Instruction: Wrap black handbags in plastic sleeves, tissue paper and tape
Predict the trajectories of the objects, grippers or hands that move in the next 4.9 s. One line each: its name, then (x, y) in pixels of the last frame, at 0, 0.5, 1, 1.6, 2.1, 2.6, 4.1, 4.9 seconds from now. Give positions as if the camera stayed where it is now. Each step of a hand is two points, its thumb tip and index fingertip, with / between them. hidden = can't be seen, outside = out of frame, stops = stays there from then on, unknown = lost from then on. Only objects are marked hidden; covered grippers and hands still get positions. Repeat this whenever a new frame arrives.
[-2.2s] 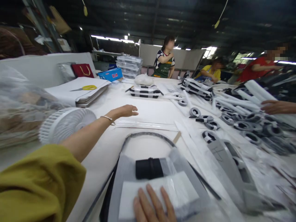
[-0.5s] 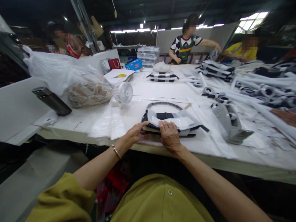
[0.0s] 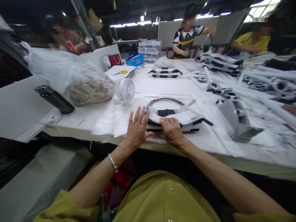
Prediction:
black handbag wrapped in white tissue: (173, 119) (169, 117) (167, 118) (166, 118) (165, 117) (156, 106) (159, 108) (171, 118)
white tissue paper strip: hidden hidden hidden hidden (209, 119) (200, 117) (166, 137) (168, 133)
left hand: (152, 130)/(149, 111) (153, 123)/(159, 120) (149, 124)/(156, 121) (149, 126)/(156, 119) (149, 125)/(152, 116) (143, 119)/(142, 110) (144, 121)/(141, 114) (154, 124)/(158, 119)
right hand: (163, 124)/(160, 120) (160, 122)/(158, 120) (171, 127)/(167, 119) (210, 117)/(207, 118) (210, 117)/(207, 119) (199, 114)/(197, 114) (162, 118)/(162, 113) (167, 154)/(160, 149)

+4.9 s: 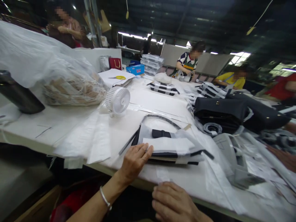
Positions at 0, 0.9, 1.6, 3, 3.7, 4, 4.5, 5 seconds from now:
white tissue paper strip: (163, 173) (155, 133) (156, 155) (151, 137) (149, 137) (150, 139) (153, 142) (151, 144)
left hand: (146, 153)/(152, 147) (151, 161)/(157, 154) (150, 161)/(153, 153) (151, 156)/(157, 149) (151, 154)/(155, 148) (151, 155)/(156, 149) (153, 158)/(156, 146) (150, 157)/(155, 149)
right hand: (159, 212)/(151, 203) (147, 122)/(149, 122) (158, 154)/(150, 152) (164, 139)/(162, 139) (143, 126)/(145, 125) (152, 137)/(148, 137) (156, 157)/(150, 152) (152, 185)/(144, 180)

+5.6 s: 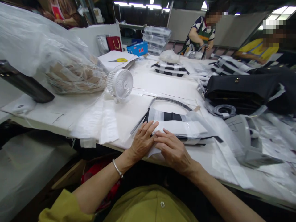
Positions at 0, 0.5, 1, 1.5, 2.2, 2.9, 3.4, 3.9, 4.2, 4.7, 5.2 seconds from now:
white tissue paper strip: (156, 128) (156, 126) (155, 125) (156, 121) (156, 123) (158, 122) (158, 122) (157, 124) (156, 124) (151, 123) (154, 121)
piece of clear tape: hidden hidden hidden hidden hidden hidden (283, 146) (261, 164) (176, 127) (154, 125) (158, 118)
left hand: (156, 137)/(160, 133) (152, 136)/(158, 133) (157, 138)/(156, 137) (154, 128)/(153, 134) (161, 139)/(162, 131) (160, 138)/(163, 132) stops
right hand: (161, 149)/(153, 150) (162, 136)/(157, 136) (163, 129)/(160, 130) (161, 122)/(162, 126) (161, 124)/(160, 125) unknown

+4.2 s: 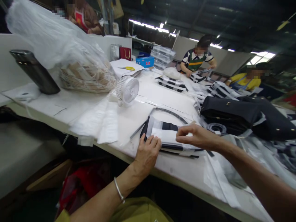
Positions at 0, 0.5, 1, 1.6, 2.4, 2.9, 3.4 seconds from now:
white tissue paper strip: (156, 131) (152, 130) (154, 128) (154, 128) (163, 121) (163, 121) (157, 132)
piece of clear tape: (176, 136) (153, 132) (157, 126) (156, 127) hidden hidden hidden
left hand: (157, 146)/(161, 141) (157, 145)/(160, 140) (157, 146)/(160, 140) (157, 145)/(160, 139) (168, 150)/(168, 131) (167, 146)/(166, 128) (156, 120)/(149, 113)
right hand: (178, 139)/(180, 143) (155, 135)/(156, 133) (158, 125)/(156, 113) (158, 124)/(159, 114) (174, 141)/(173, 127) (176, 134)/(175, 125) (196, 131)/(193, 131)

